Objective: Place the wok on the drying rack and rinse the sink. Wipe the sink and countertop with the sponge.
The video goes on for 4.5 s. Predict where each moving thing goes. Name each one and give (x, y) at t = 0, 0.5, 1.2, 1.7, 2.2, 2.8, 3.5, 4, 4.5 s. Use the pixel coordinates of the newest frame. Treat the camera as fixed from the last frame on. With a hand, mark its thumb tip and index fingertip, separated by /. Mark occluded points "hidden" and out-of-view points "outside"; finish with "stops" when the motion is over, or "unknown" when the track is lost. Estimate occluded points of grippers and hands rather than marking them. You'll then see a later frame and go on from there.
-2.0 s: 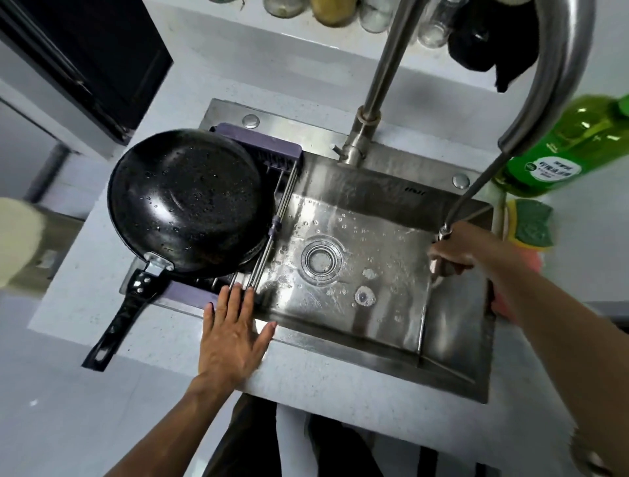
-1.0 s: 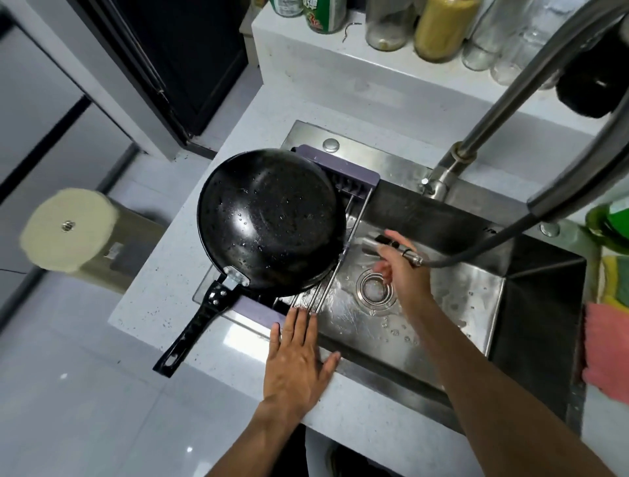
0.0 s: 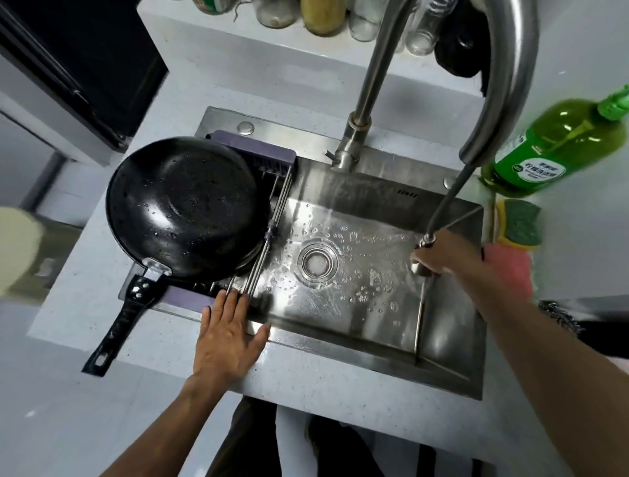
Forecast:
steel faucet with pull-out spray head: (423, 258) (362, 273) (382, 250) (391, 198) stops
yellow and green sponge: (519, 223) (519, 223) (519, 223) (519, 223) (519, 223) (519, 223) (361, 271) (346, 265) (357, 244)
pink cloth: (509, 269) (509, 269) (509, 269) (509, 269) (515, 333) (559, 382) stops
left hand: (268, 322)/(243, 289) (266, 320)/(241, 288) (275, 324)/(256, 288) (392, 367)/(397, 327) (423, 370)/(427, 341) (409, 331)/(411, 304) (352, 257)/(359, 253) (344, 242)/(354, 231) (360, 246)/(365, 242)
right hand: (408, 256)/(418, 265) (351, 274)/(352, 278) (362, 240)/(370, 249) (442, 252)/(445, 236) (518, 359)/(526, 342) (494, 284)/(508, 261) (363, 265)/(355, 259) (347, 244)/(341, 241) (354, 245)/(357, 231)

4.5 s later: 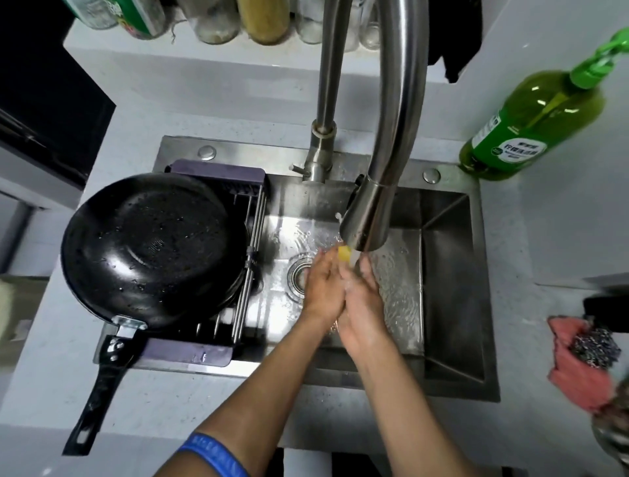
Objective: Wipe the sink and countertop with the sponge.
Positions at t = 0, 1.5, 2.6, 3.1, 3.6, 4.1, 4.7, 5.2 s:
black wok: (153, 253) (153, 253) (153, 253) (153, 253) (159, 247) (155, 251) (162, 254) (175, 254)
yellow and green sponge: (343, 258) (425, 381) (276, 379) (222, 380) (176, 399) (135, 394) (79, 387) (64, 325)
left hand: (345, 261)/(351, 255) (298, 394)/(299, 380) (215, 427)/(238, 407) (112, 414)/(91, 385) (93, 414)/(87, 398) (89, 414)/(84, 399) (69, 421)/(91, 411) (33, 363)/(48, 340)
right hand: (339, 262)/(340, 245) (442, 413)/(450, 381) (236, 414)/(277, 380) (196, 440)/(212, 395) (195, 442)/(165, 404) (140, 431)/(124, 401) (78, 396)/(91, 384) (87, 389)/(117, 397)

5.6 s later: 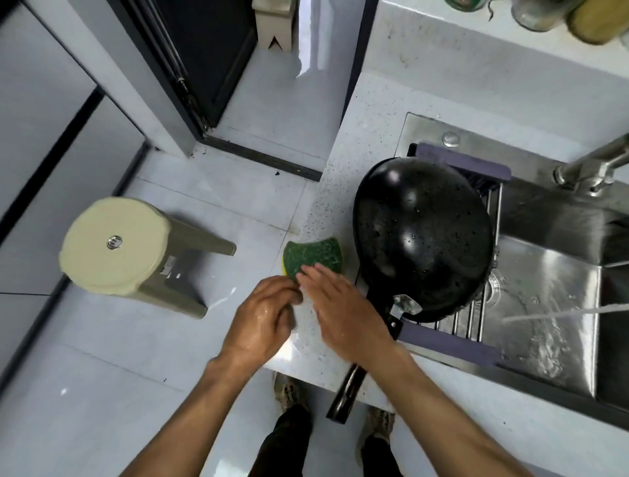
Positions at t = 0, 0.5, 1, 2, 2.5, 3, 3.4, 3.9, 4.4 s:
yellow and green sponge: (313, 258) (305, 285) (316, 303) (375, 122) (461, 104) (526, 126) (535, 138) (542, 260) (620, 275)
left hand: (284, 312)/(300, 302) (230, 309)/(248, 300) (241, 296)/(257, 289) (354, 167)/(368, 143) (426, 153)/(436, 136) (432, 149)/(442, 145) (428, 150)/(438, 142) (485, 155)/(481, 150) outside
right hand: (320, 306)/(302, 270) (303, 341)/(292, 311) (270, 333)/(301, 308) (378, 142)/(368, 147) (469, 115)/(460, 121) (519, 136)/(515, 137) (523, 150)/(528, 142) (555, 263)/(557, 258) outside/(627, 268)

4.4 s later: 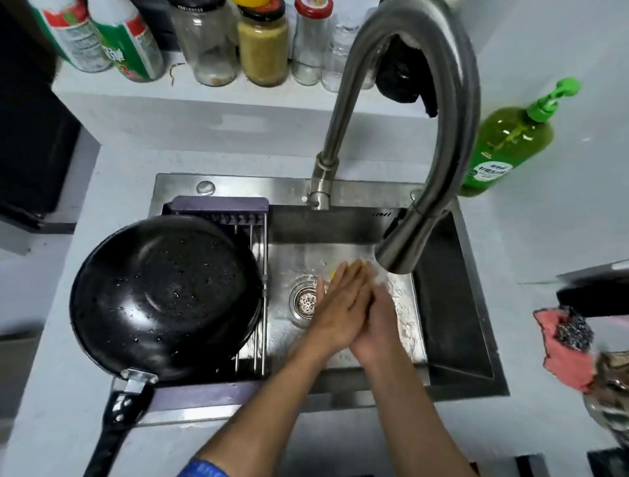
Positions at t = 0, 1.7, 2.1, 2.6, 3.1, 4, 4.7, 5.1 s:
steel faucet with pull-out spray head: (407, 242) (318, 243) (295, 241) stops
yellow and green sponge: (344, 275) (397, 313) (376, 180) (361, 166) (387, 184) (467, 218) (471, 178) (481, 212)
green dish soap pump bottle: (503, 148) (503, 148) (503, 148) (503, 148) (503, 148) (516, 141) (486, 124) (504, 146)
left hand: (364, 282)/(366, 259) (370, 285)/(348, 244) (350, 240)/(337, 215) (352, 232)/(321, 193) (362, 233)/(337, 199) (508, 165)/(491, 126) (487, 156)/(462, 122) (495, 172)/(482, 141)
right hand: (364, 282)/(346, 268) (397, 288)/(380, 292) (366, 187)/(370, 175) (354, 197)/(357, 165) (399, 212)/(393, 182) (436, 239)/(445, 209) (473, 199)/(462, 183) (471, 225)/(467, 209)

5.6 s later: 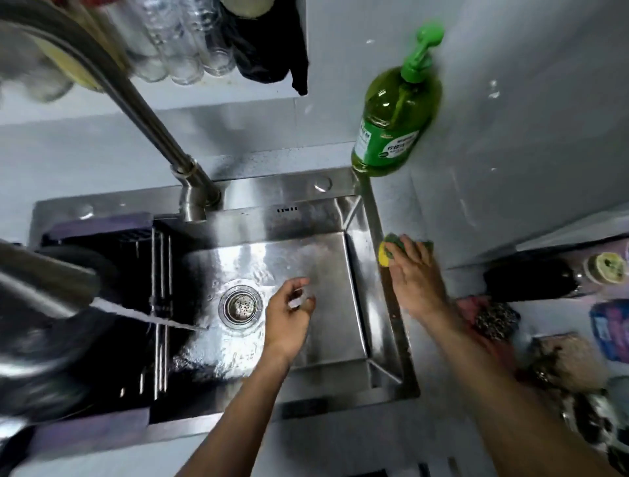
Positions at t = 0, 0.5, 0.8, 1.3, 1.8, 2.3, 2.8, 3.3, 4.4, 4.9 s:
steel faucet with pull-out spray head: (51, 285) (51, 285) (168, 279) (191, 270) stops
yellow and green sponge: (397, 251) (285, 349) (246, 347) hidden hidden hidden (359, 264) (386, 187) (396, 194) (396, 194)
left hand: (310, 299)/(311, 282) (129, 341)/(60, 303) (165, 354)/(152, 284) (228, 290)/(245, 280) (211, 278)/(224, 274) (214, 299)/(237, 298) (315, 278)/(324, 277) (315, 275)/(325, 268) (240, 300)/(236, 305) (255, 324)/(274, 322)
right hand: (395, 265)/(392, 247) (282, 349)/(279, 335) (238, 326)/(228, 331) (234, 286)/(222, 284) (217, 288)/(224, 278) (226, 288)/(225, 294) (362, 244)/(349, 247) (386, 210)/(391, 190) (231, 295)/(219, 294) (369, 334)/(368, 323)

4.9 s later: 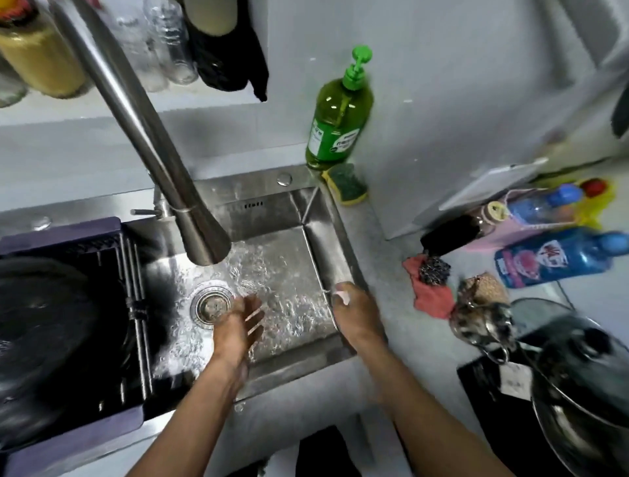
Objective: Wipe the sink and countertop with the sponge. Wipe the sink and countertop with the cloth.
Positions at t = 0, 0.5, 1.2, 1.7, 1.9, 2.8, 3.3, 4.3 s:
pink cloth: (429, 292) (420, 269) (375, 283) (329, 293) (281, 307) (218, 285) (230, 278) hidden
steel wool scrubber: (434, 270) (445, 268) (438, 265) (404, 252) (413, 259) stops
left hand: (245, 301)/(262, 297) (375, 287)/(381, 281) (364, 277)/(370, 272) (320, 281)/(327, 276) (273, 284)/(277, 281) (221, 285)/(235, 281) (230, 282)/(233, 280) (248, 284)/(249, 268)
right hand: (343, 295)/(341, 288) (419, 288)/(431, 262) (412, 275)/(415, 259) (405, 268)/(405, 248) (290, 305)/(284, 296) (213, 276)/(214, 264) (225, 274)/(230, 268) (232, 284)/(253, 259)

